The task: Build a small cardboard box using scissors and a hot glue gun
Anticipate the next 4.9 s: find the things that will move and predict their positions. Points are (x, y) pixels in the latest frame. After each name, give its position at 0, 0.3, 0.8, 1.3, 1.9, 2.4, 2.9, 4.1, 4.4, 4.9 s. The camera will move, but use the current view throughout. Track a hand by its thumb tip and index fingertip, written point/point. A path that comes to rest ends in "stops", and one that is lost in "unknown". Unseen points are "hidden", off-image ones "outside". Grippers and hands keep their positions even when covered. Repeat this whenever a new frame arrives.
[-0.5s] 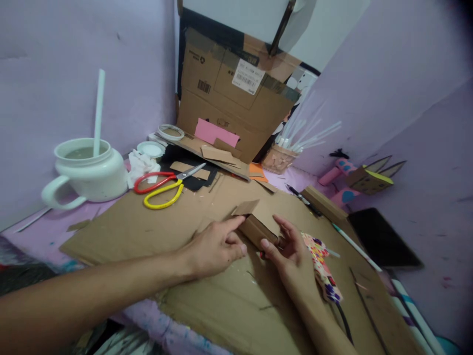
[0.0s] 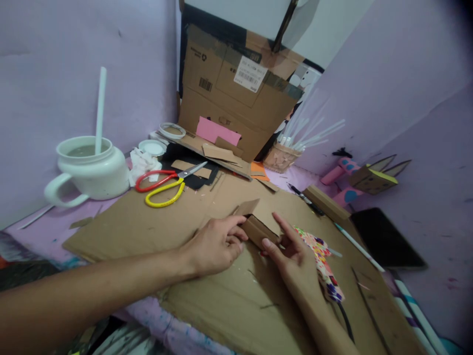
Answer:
small cardboard box with flap lid: (259, 226) (258, 226) (257, 224) (252, 221) (250, 222) (255, 222) (264, 222) (258, 225) (254, 228) (253, 231)
left hand: (243, 247)/(249, 222) (239, 244)/(247, 221) (234, 242)/(249, 226) (237, 243)/(250, 230) (232, 228)/(242, 224) (239, 224)/(256, 215) (242, 228)/(256, 223) (244, 239)/(263, 203) (244, 241)/(258, 209) (242, 244)/(259, 212)
right hand: (263, 236)/(272, 214) (263, 238)/(269, 215) (265, 240)/(266, 219) (259, 234)/(257, 220) (259, 233)/(254, 220) (262, 238)/(257, 222) (275, 242)/(270, 231) (262, 243)/(272, 216) (260, 248)/(262, 222) (254, 268)/(261, 226)

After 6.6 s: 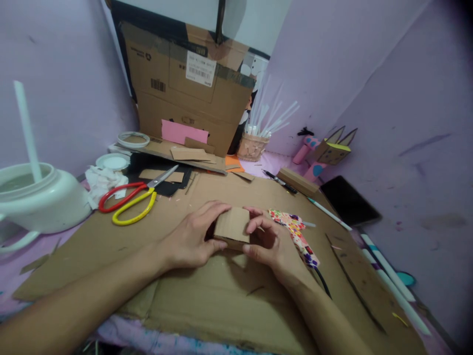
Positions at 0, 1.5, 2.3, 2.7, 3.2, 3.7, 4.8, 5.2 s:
small cardboard box with flap lid: (233, 228) (230, 223) (229, 223) (234, 224) (246, 230) (246, 233) (234, 236) (233, 235)
left hand: (224, 242)/(234, 211) (224, 237)/(225, 205) (224, 239)/(226, 209) (220, 238)/(231, 209) (206, 244)/(234, 230) (207, 246)/(237, 239) (229, 232)/(227, 206) (229, 232)/(229, 210)
right hand: (242, 247)/(248, 235) (244, 237)/(243, 230) (245, 240)/(241, 233) (243, 245)/(252, 207) (254, 255)/(249, 202) (256, 264)/(247, 205) (232, 265)/(238, 213) (229, 264)/(237, 215)

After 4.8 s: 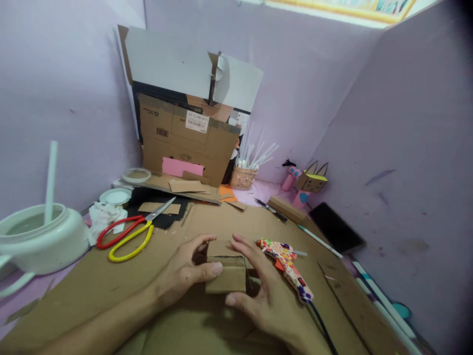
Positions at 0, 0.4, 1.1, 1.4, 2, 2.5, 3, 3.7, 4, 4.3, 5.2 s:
left hand: (221, 265)/(220, 238) (222, 266)/(222, 242) (220, 277)/(218, 237) (217, 279)/(215, 270) (221, 277)/(217, 274) (217, 276)/(216, 274) stops
right hand: (225, 301)/(230, 245) (222, 300)/(229, 248) (233, 273)/(225, 262) (233, 277)/(226, 270) (234, 276)/(228, 273) (235, 278)/(229, 276) (236, 277)/(229, 276) (237, 278)/(230, 276) (239, 278)/(234, 275) stops

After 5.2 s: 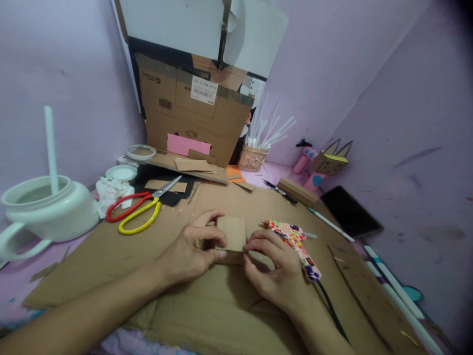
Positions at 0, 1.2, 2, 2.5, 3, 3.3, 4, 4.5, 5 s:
small cardboard box with flap lid: (231, 240) (230, 240) (239, 235) (234, 246) (238, 245) (234, 247) (232, 240) (231, 251) (235, 254)
left hand: (222, 252)/(223, 253) (218, 260)/(228, 218) (230, 260)/(227, 208) (229, 261)/(232, 226) (231, 263)/(228, 220) (229, 265)/(237, 230) (218, 258)/(231, 218) (204, 267)/(245, 225) (215, 260)/(256, 235)
right hand: (248, 255)/(244, 253) (262, 253)/(252, 241) (247, 261)/(249, 212) (256, 240)/(245, 228) (241, 252)/(242, 236) (241, 254)/(238, 240) (240, 258)/(243, 240) (239, 261)/(244, 233) (245, 251)/(256, 246)

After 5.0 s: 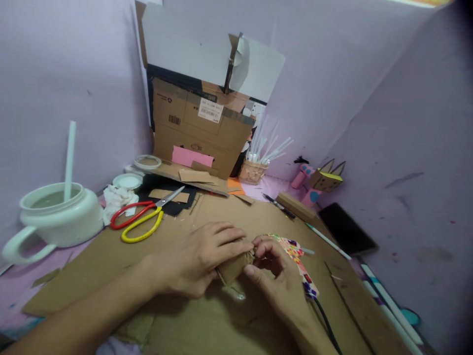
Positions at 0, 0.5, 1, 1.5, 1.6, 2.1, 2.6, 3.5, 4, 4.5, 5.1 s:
small cardboard box with flap lid: (235, 266) (240, 251) (237, 251) (233, 243) (233, 242) (234, 243) (233, 245) (242, 265) (243, 250) (241, 258) (239, 253)
left hand: (215, 272)/(256, 249) (234, 270)/(234, 230) (234, 267)/(231, 227) (232, 255)/(222, 218) (234, 257)/(223, 217) (231, 249)/(222, 218) (226, 238)/(224, 222) (239, 280)/(236, 241) (232, 260)/(232, 228) (233, 254)/(237, 236) (238, 225)/(225, 240)
right hand: (245, 264)/(255, 260) (257, 265)/(256, 227) (243, 268)/(248, 228) (250, 257)/(251, 238) (251, 257)/(250, 239) (250, 259)/(247, 238) (247, 264)/(248, 253) (248, 287)/(240, 236) (252, 255)/(253, 230) (245, 258)/(247, 233) (240, 263)/(254, 223)

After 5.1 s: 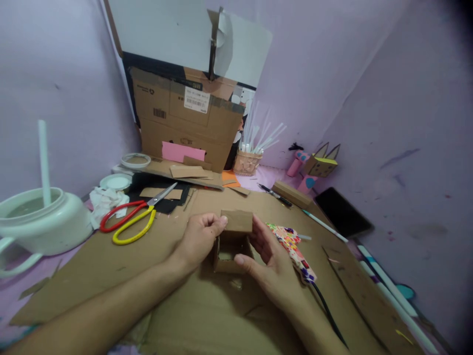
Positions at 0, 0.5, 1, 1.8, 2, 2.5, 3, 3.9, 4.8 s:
small cardboard box with flap lid: (234, 246) (235, 249) (233, 264) (240, 247) (232, 240) (235, 245) (234, 245) (242, 249) (238, 250)
left hand: (230, 218)/(218, 234) (232, 236)/(232, 233) (220, 245)/(225, 241) (232, 273)/(240, 229) (222, 258)/(233, 226) (216, 255)/(237, 223) (221, 257)/(237, 224) (235, 273)/(236, 233) (232, 265)/(233, 230)
right hand: (235, 256)/(248, 214) (242, 247)/(241, 225) (243, 247)/(237, 246) (245, 236)/(245, 228) (253, 245)/(247, 219) (245, 231)/(237, 225) (245, 232)/(233, 223) (258, 218)/(248, 227) (244, 238)/(236, 227)

